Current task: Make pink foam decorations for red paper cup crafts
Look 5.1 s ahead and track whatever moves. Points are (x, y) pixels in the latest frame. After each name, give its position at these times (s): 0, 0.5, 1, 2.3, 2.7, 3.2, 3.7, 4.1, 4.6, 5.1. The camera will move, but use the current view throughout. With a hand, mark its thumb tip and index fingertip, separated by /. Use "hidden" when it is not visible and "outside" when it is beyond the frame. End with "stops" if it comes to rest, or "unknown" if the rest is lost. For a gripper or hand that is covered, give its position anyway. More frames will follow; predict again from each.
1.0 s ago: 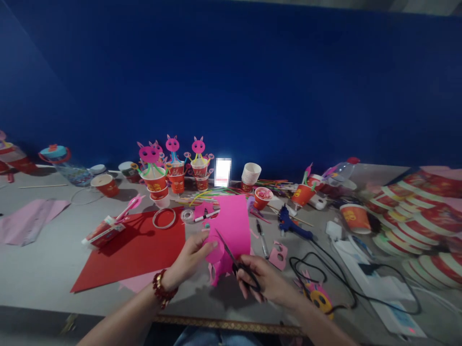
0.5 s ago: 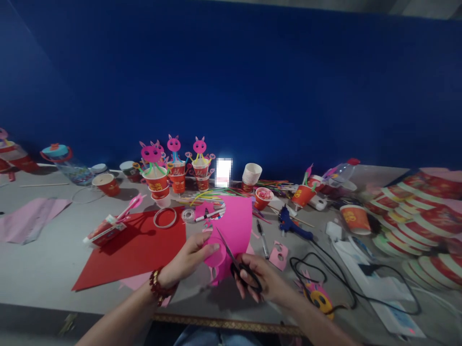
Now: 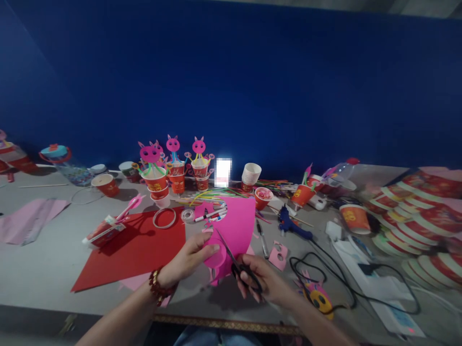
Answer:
bright pink foam sheet: (230, 235) (231, 236) (232, 239) (233, 241) (231, 243) (231, 245) (230, 248) (228, 250) stops
left hand: (220, 245)/(213, 255) (221, 244)/(216, 255) (219, 239)/(220, 245) (219, 239)/(221, 240) (219, 240)/(221, 240) (219, 242)/(222, 242) (219, 240)/(222, 242) (220, 243)/(222, 243) (220, 244)/(223, 247) (221, 244)/(222, 250)

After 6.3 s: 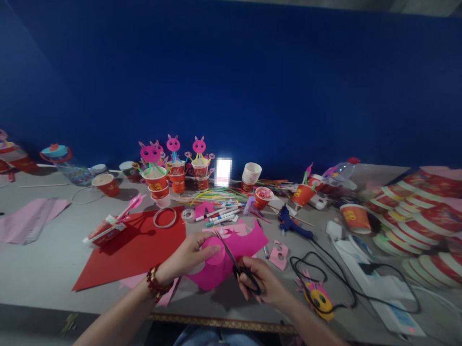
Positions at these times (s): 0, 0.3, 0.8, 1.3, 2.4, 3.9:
black-handled scissors: (237, 264) (237, 264) (237, 264) (236, 264) (238, 252) (241, 251)
right hand: (239, 274)/(242, 280) (239, 274)/(242, 280) (238, 274)/(243, 281) (237, 274)/(242, 281) (245, 267)/(246, 262) (246, 258)/(245, 254)

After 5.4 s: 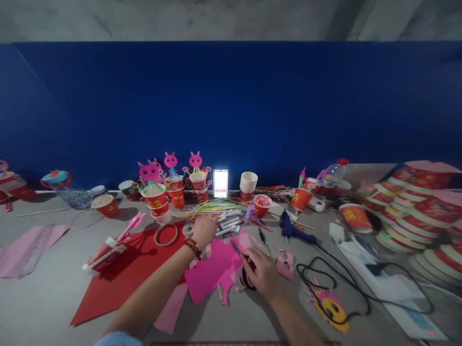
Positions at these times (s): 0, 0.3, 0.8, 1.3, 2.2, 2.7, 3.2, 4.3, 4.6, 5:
bright pink foam sheet: (214, 269) (214, 269) (214, 269) (214, 269) (214, 269) (214, 269) (214, 269) (222, 284) (214, 286) (213, 282)
white marker with teal end: hidden hidden hidden hidden (215, 213) (248, 273) (214, 225) hidden hidden hidden
left hand: (219, 226)/(217, 218) (219, 226)/(217, 219) (220, 229)/(220, 222) (215, 224)/(213, 218) (207, 220)/(209, 222) (227, 272)/(230, 270) (207, 232)/(207, 232) (222, 253)/(222, 253) (222, 255)/(224, 253) (221, 255)/(225, 248)
right hand: (244, 256)/(241, 259) (243, 255)/(240, 259) (243, 255)/(241, 259) (244, 255)/(242, 260) (242, 256)/(241, 260) (236, 273)/(232, 266) (249, 252)/(245, 254) (237, 263)/(236, 255) (229, 252)/(228, 254) (235, 248)/(233, 252)

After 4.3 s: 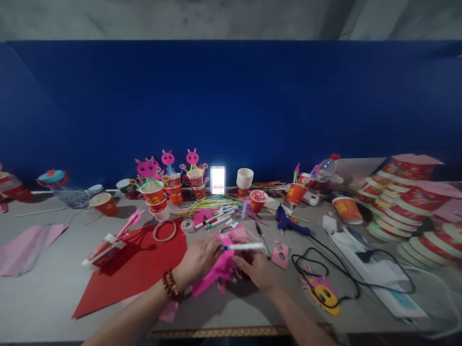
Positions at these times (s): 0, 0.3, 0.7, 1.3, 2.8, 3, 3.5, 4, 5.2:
bright pink foam sheet: (218, 269) (210, 269) (208, 265) (216, 259) stops
white marker with blue tip: (244, 247) (243, 245) (250, 241) (253, 246) (234, 244) (232, 242) (231, 246) stops
left hand: (219, 245)/(220, 244) (219, 246)/(221, 243) (218, 244)/(222, 239) (217, 276)/(220, 260) (214, 275)/(216, 272) (214, 279)/(215, 275) stops
right hand: (233, 253)/(233, 246) (226, 242)/(225, 245) (231, 237)/(229, 242) (238, 241)/(238, 246) (223, 249)/(225, 249) (223, 247)/(226, 249) (221, 247)/(224, 253) stops

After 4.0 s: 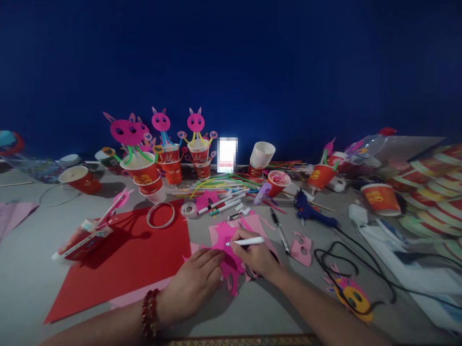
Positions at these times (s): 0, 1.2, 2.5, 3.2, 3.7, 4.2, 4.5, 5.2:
white marker with blue tip: (245, 241) (245, 242) (247, 240) (246, 240) (245, 241) (259, 232) (256, 236) (254, 240)
right hand: (232, 242)/(236, 249) (232, 243)/(235, 249) (236, 242)/(238, 248) (234, 240)/(237, 247) (233, 242)/(236, 248) (243, 233)/(244, 236) (243, 237)/(247, 244) (241, 239)/(245, 246)

